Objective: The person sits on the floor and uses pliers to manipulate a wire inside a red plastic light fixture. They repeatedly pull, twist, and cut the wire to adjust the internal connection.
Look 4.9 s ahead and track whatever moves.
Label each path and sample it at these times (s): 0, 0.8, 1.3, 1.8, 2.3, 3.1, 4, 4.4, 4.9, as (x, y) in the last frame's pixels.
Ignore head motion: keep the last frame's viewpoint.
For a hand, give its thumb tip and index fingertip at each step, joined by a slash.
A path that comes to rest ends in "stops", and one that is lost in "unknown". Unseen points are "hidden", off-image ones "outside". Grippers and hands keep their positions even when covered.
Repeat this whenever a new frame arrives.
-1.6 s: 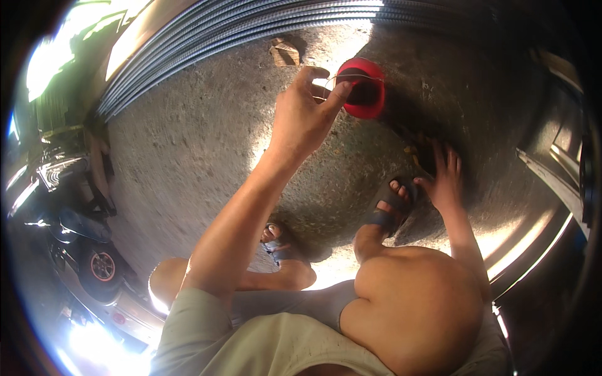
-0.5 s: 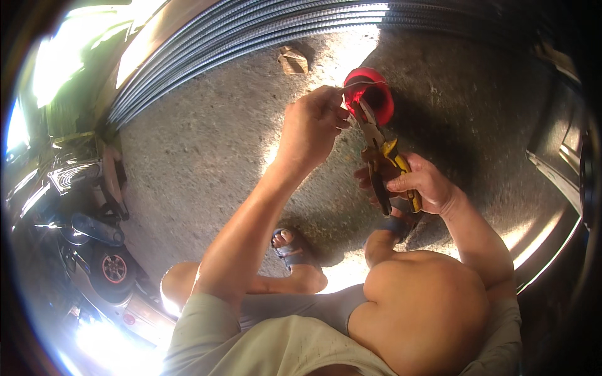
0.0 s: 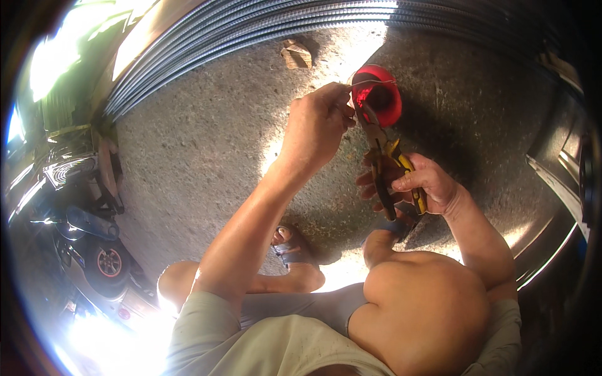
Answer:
yellow and black pliers: (388, 156) (384, 152) (382, 152) (403, 179) (412, 172) (421, 164) (398, 169) (396, 158) (395, 163)
left hand: (339, 101)/(351, 93) (332, 104)/(351, 94) (333, 109)/(348, 102) (350, 118)/(349, 122) (351, 133)/(351, 129) (360, 144)/(345, 103) (358, 140)/(364, 116) stops
right hand: (398, 184)/(368, 161) (384, 182)/(373, 173) (393, 171)/(388, 144) (399, 200)/(394, 188) (404, 157)/(414, 128) (419, 173)/(431, 154) (409, 184)/(393, 149) (413, 169)/(395, 136) (398, 178)/(386, 143)

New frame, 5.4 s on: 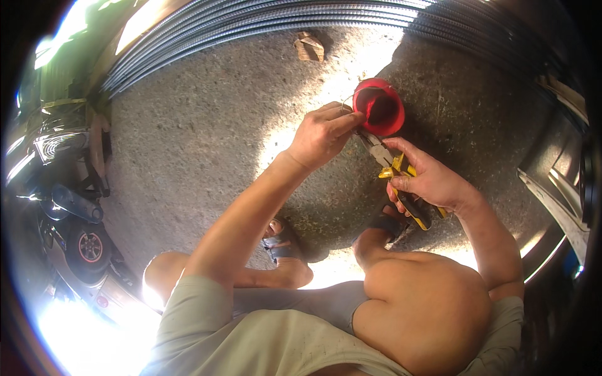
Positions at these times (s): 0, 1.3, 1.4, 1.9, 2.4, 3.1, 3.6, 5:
red plastic cup-shaped fixture with wire loop: (379, 107) (409, 115) (408, 116) (401, 127) (400, 124) (399, 130) (403, 112) (402, 99)
yellow and black pliers: (396, 170) (438, 185) (438, 182) (458, 162) (446, 155) stops
left hand: (352, 130)/(361, 116) (384, 145)/(400, 121) (387, 144)/(400, 119) (383, 159)/(391, 139) (391, 161)/(394, 153) (388, 167)/(395, 160) (405, 150)/(406, 131) (406, 133)/(402, 116)
right hand: (392, 181)/(380, 151) (433, 201)/(430, 161) (436, 199)/(432, 161) (454, 169)/(455, 139) (399, 155)/(392, 148) (421, 145)/(417, 154) (434, 107)/(429, 109) (406, 132)/(413, 126)

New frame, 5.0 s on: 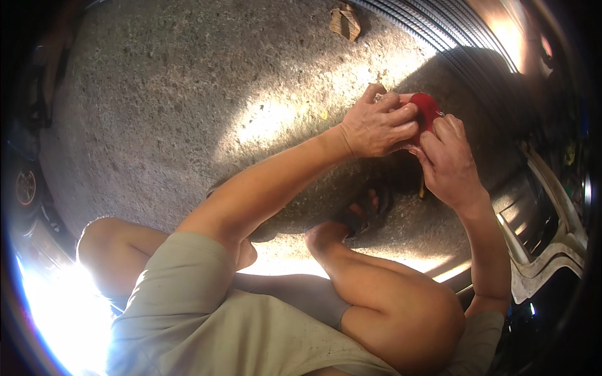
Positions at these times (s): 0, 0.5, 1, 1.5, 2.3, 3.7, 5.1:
red plastic cup-shaped fixture with wire loop: (419, 114) (421, 107) (420, 116) (426, 118) (424, 97) (434, 107) (448, 79)
yellow and black pliers: (423, 183) (423, 183) (423, 183) (423, 183) hidden (437, 182) (425, 142)
left hand: (404, 144)/(410, 128) (411, 138)/(411, 125) (408, 149)/(419, 132) (406, 141)/(424, 132) (406, 113)/(427, 101) (426, 141)/(446, 130) (416, 93)/(438, 93)
right hand: (417, 147)/(427, 145) (422, 126)/(437, 129) (427, 136)/(440, 138) (428, 126)/(450, 131) (412, 170)/(433, 164) (422, 209)/(437, 191) (408, 162)/(423, 153)

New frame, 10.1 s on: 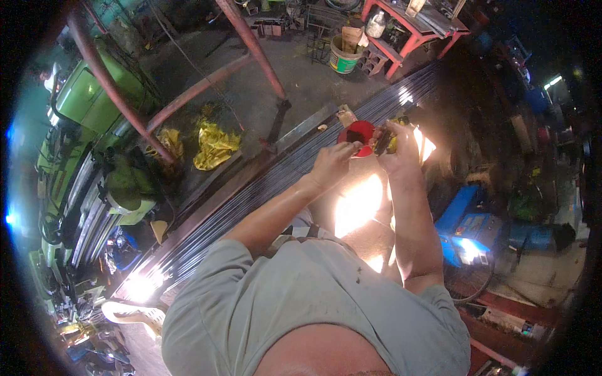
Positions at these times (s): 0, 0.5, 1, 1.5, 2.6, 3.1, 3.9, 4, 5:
red plastic cup-shaped fixture with wire loop: (357, 138) (369, 73) (358, 19) outside outside outside outside outside outside
yellow and black pliers: (388, 137) (394, 72) (376, 6) outside outside outside outside outside outside
left hand: (351, 155)/(360, 145) (364, 91)/(367, 72) (366, 43)/(346, 16) outside outside outside outside outside outside
right hand: (386, 122)/(385, 124) (395, 58)/(391, 61) outside/(365, 2) outside outside outside outside outside outside

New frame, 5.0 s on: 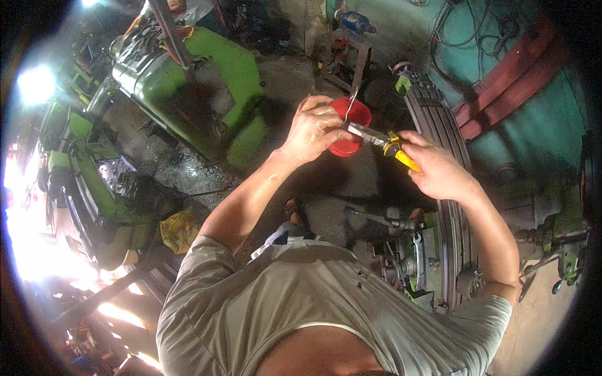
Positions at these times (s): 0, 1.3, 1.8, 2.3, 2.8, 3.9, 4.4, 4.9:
red plastic cup-shaped fixture with wire loop: (347, 125) (333, 48) (344, 27) (339, 20) (310, 14) (296, 4) stops
yellow and black pliers: (390, 145) (350, 61) (364, 38) (359, 37) (333, 21) (321, 6) (323, 6) (326, 10)
left hand: (347, 139)/(338, 128) (324, 65)/(321, 60) (338, 38)/(336, 34) (335, 31)/(336, 26) (318, 22)/(315, 19) (304, 10)/(303, 8) stops
right hand: (412, 171)/(401, 153) (363, 59)/(355, 67) (370, 43)/(370, 44) (366, 42)/(365, 37) (341, 25)/(336, 24) (326, 11)/(322, 10) (329, 10)/(326, 11) (330, 16)/(330, 13)

